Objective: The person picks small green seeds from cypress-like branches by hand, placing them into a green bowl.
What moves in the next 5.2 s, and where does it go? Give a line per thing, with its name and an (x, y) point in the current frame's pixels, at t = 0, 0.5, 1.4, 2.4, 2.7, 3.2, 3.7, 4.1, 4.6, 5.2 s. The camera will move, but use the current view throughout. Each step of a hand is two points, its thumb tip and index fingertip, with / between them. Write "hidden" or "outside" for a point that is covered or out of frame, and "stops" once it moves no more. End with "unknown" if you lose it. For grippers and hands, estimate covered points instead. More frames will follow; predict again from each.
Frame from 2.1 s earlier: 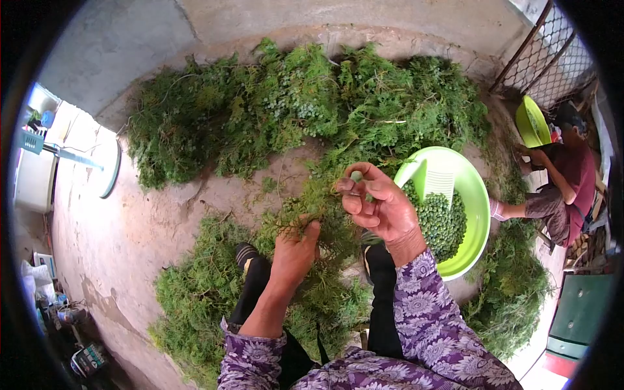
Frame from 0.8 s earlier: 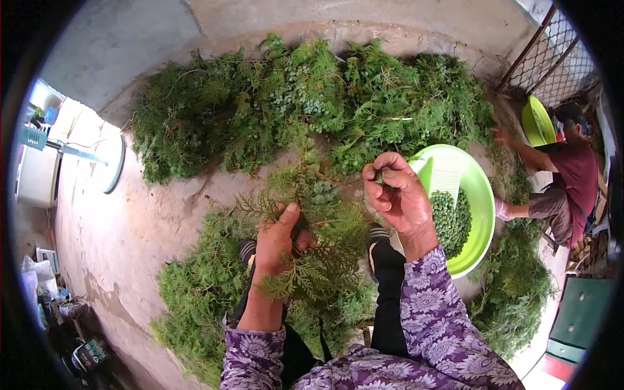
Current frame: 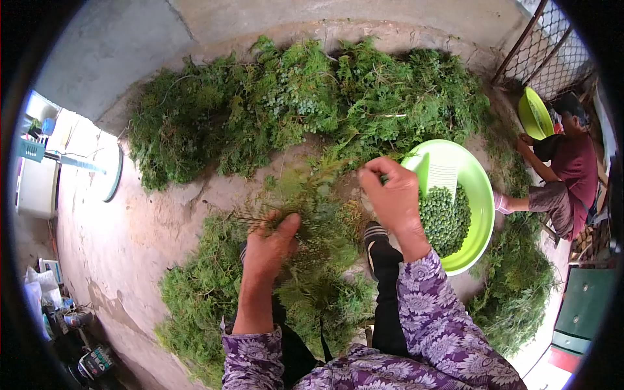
green cypress branch: (304, 222) (245, 220) (283, 220) (301, 217) (297, 218) (300, 219) (306, 217) (309, 218) (253, 218) (252, 219)
handful of green seeds: (383, 179) hidden hidden hidden hidden (356, 200) (343, 203) (356, 202) (372, 201) (358, 210)
left hand: (293, 213)/(291, 212) (204, 209)/(215, 200) (246, 207)/(254, 208) (312, 217)/(311, 227) (307, 223)/(305, 232) (279, 213)/(296, 228) (300, 212)/(310, 224) (302, 210)/(310, 227) (240, 209)/(256, 215) (242, 210)/(258, 215)
right hand: (364, 172)/(366, 172) (377, 178)/(379, 180) (328, 184)/(319, 170) (333, 181)/(337, 175) (354, 164)/(355, 160) (352, 182)/(346, 178) (323, 212)/(317, 194) (340, 195)/(337, 185) (363, 176)/(361, 188) (339, 219)/(332, 215)

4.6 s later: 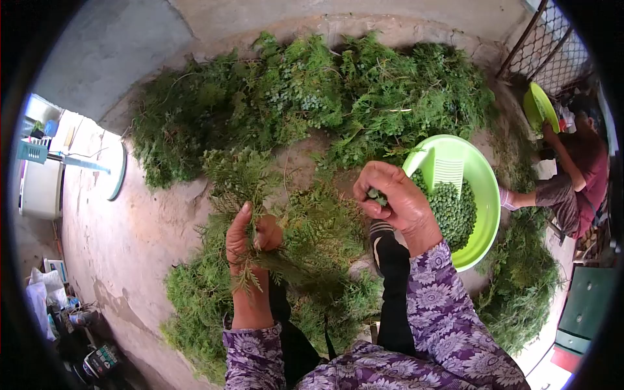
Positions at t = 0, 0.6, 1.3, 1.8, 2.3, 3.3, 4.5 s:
green cypress branch: (255, 214) (255, 216) (306, 212) (300, 207) (297, 214) (309, 206) (274, 201)
handful of green seeds: (377, 197) (363, 206) hidden hidden hidden hidden hidden
left hand: (242, 206)/(259, 211) (244, 206)/(261, 212) (311, 221)/(317, 227) (309, 216)/(314, 224) (315, 221)/(315, 227) (342, 233)/(333, 222) (276, 202)/(290, 206)
right hand: (368, 171)/(366, 184) (343, 215)/(336, 211) (339, 202)/(336, 187) (329, 200)/(333, 184) (468, 183)/(469, 177) (361, 201)/(365, 174) (326, 225)/(324, 216)

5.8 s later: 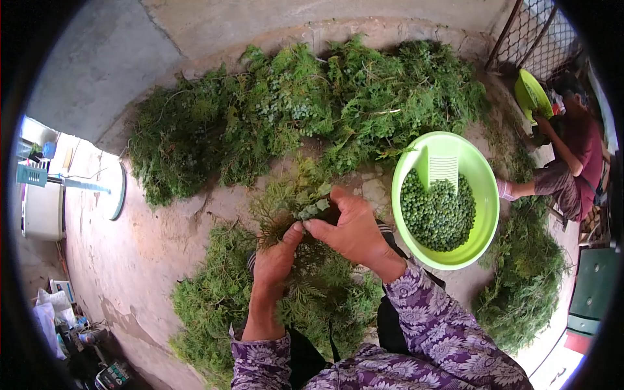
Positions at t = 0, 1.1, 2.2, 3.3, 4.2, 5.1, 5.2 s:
green cypress branch: (297, 214) (287, 229) (293, 225) (291, 223) (282, 221) stops
left hand: (299, 222)/(293, 216) (264, 223)/(272, 231) (286, 230)/(289, 231) (290, 231)/(292, 232) (279, 230)/(275, 228) (284, 236)/(277, 231) (289, 238)/(286, 231)
right hand: (311, 224)/(315, 199) (323, 206)/(318, 206) (315, 220)/(308, 205) (319, 188)/(319, 185) (298, 217)/(299, 211) (296, 234)/(297, 227) (298, 235)/(301, 230)

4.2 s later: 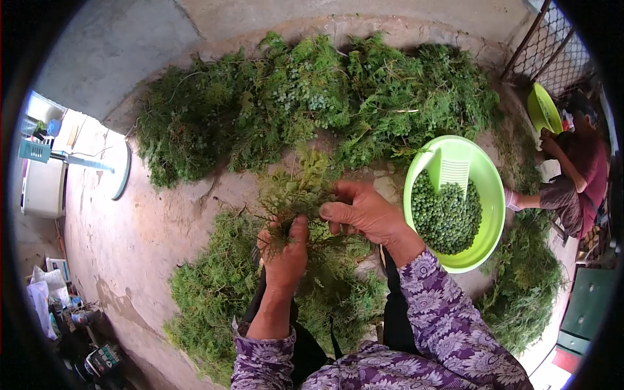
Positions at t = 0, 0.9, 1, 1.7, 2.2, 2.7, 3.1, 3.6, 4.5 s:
green cypress branch: (302, 210) (308, 209) (307, 209) (257, 221) (283, 222) (294, 216) (308, 201) (315, 201) (334, 200)
left hand: (299, 219)/(294, 217) (303, 226)/(295, 219) (309, 228)/(305, 220) (246, 210)/(258, 223) (260, 207)/(277, 216) (282, 208)/(290, 209) (317, 211)/(318, 204) (324, 213)/(326, 204) (331, 208)/(331, 207)
right hand: (324, 206)/(323, 201) (321, 224)/(320, 216) (322, 225)/(323, 220) (379, 213)/(383, 210) (459, 186)/(465, 178) (433, 166)/(434, 156) (331, 212)/(335, 197) (336, 209)/(342, 197) (383, 173)/(373, 170)

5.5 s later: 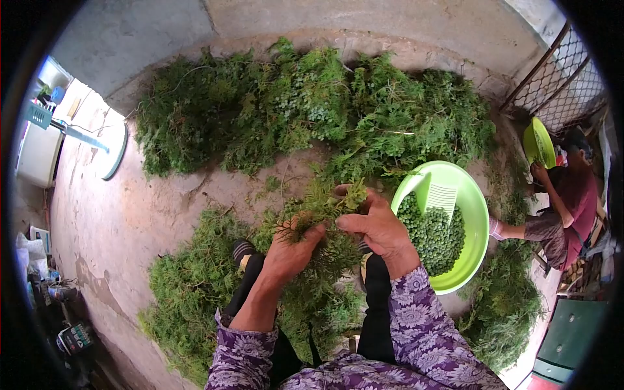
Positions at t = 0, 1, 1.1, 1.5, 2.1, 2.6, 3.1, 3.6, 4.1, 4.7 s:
green cypress branch: (320, 214) (322, 214) (322, 215) (310, 225) (307, 226) (315, 224) (326, 222) (326, 221) (320, 224) (333, 234)
handful of green seeds: hidden hidden hidden (372, 201) (384, 196) hidden hidden hidden hidden hidden
left hand: (320, 225)/(320, 222) (326, 233)/(328, 233) (328, 234)/(329, 235) (302, 224)/(307, 230) (306, 215)/(308, 226) (312, 224)/(314, 225) (325, 239)/(316, 235) (321, 251)/(319, 237) (324, 254)/(328, 233) (330, 253)/(325, 246)
right hand: (340, 221)/(339, 187) (336, 220)/(333, 206) (340, 220)/(338, 211) (372, 184)/(367, 190) (400, 172)/(377, 180) (406, 194)/(409, 183) (352, 212)/(358, 192) (342, 224)/(347, 208) (344, 217)/(351, 211) (361, 198)/(354, 196)

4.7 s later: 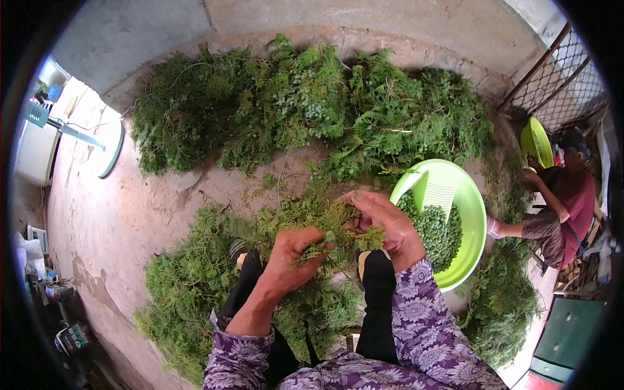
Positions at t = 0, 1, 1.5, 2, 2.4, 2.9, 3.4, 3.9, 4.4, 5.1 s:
green cypress branch: (331, 232) (326, 227) (317, 230) (309, 223) (315, 220) (324, 213) (331, 220) (329, 227) (320, 240) (315, 251)
left hand: (328, 251)/(324, 244) (323, 244)/(318, 234) (319, 250)/(319, 236) (305, 220)/(308, 219) (307, 216)/(314, 220) (324, 221)/(328, 224) (336, 237)/(324, 213) (328, 233)/(330, 226) (330, 230)/(332, 226) (331, 236)/(335, 235)
right hand: (360, 196)/(353, 194) (373, 195)/(369, 190) (333, 222)/(336, 215) (432, 184)/(428, 182) (406, 195)/(407, 182) (345, 212)/(355, 177) (339, 215)/(342, 194) (360, 192)/(355, 182) (325, 229)/(331, 198) (329, 216)/(329, 214)

